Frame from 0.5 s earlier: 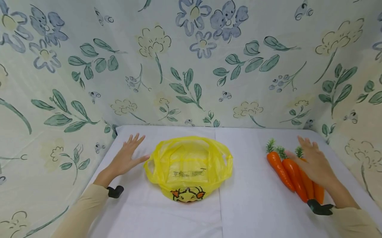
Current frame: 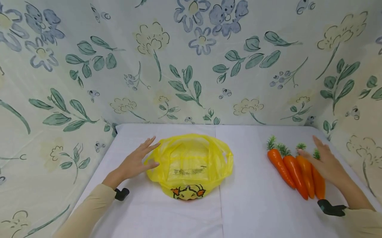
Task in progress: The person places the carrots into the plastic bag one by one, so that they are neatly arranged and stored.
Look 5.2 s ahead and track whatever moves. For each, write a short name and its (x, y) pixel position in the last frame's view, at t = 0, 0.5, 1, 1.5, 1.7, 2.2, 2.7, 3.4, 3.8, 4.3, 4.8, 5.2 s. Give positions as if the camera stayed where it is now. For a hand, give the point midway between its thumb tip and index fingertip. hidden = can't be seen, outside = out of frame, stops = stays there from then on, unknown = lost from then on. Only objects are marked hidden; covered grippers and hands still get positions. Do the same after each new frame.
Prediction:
orange toy carrot with green top: (319, 178) (319, 178) (319, 178) (319, 178) (319, 176) (320, 176) (321, 176) (319, 170) (309, 166) (283, 160) (263, 158) (257, 159)
left hand: (162, 155) (170, 166) (171, 168) stops
right hand: (313, 145) (328, 150) (338, 155) (336, 166) (332, 170) (329, 171) (331, 171) (331, 165) (318, 157) (291, 152) (268, 149) (260, 149)

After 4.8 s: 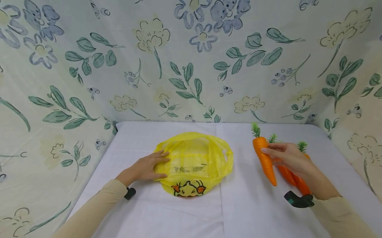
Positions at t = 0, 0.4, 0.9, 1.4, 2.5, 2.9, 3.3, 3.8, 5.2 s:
orange toy carrot with green top: (264, 157) (258, 157) (246, 157) (231, 157) (198, 167) (195, 167) (189, 164) (183, 159) (175, 159)
right hand: (269, 147) (261, 148) (248, 147) (231, 148) (196, 161) (193, 163) (187, 159) (184, 155) (178, 153)

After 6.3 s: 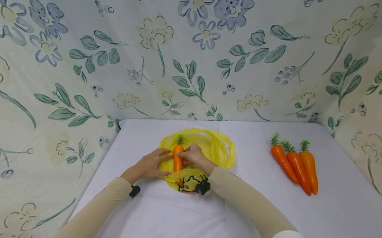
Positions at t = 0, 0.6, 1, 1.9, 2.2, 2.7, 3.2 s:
right hand: (183, 155) (187, 147) (202, 136) (244, 133) (261, 133) (277, 138) (286, 144)

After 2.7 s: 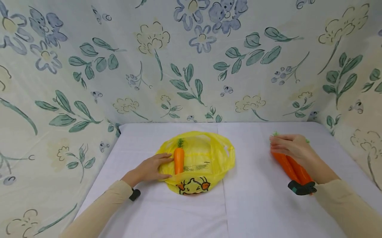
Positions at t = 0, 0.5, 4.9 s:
orange toy carrot with green top: (307, 168) (307, 168) (307, 157)
right hand: (275, 137) (284, 143) (316, 153)

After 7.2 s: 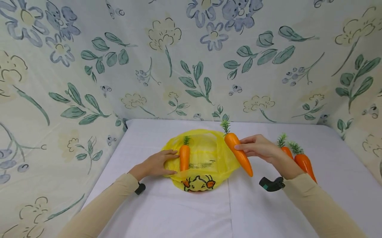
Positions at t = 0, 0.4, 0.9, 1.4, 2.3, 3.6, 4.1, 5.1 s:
orange toy carrot with green top: (238, 151) (229, 154) (221, 157) (214, 160) (210, 163) (202, 154) (198, 154) (195, 153)
right hand: (239, 145) (230, 148) (221, 152) (213, 155) (209, 159) (204, 151) (200, 150) (199, 149)

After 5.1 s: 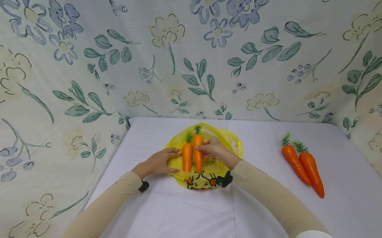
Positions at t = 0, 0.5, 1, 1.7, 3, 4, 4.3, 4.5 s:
right hand: (202, 147) (201, 150) (200, 153) (199, 155) (202, 155) (216, 141) (225, 136) (232, 133)

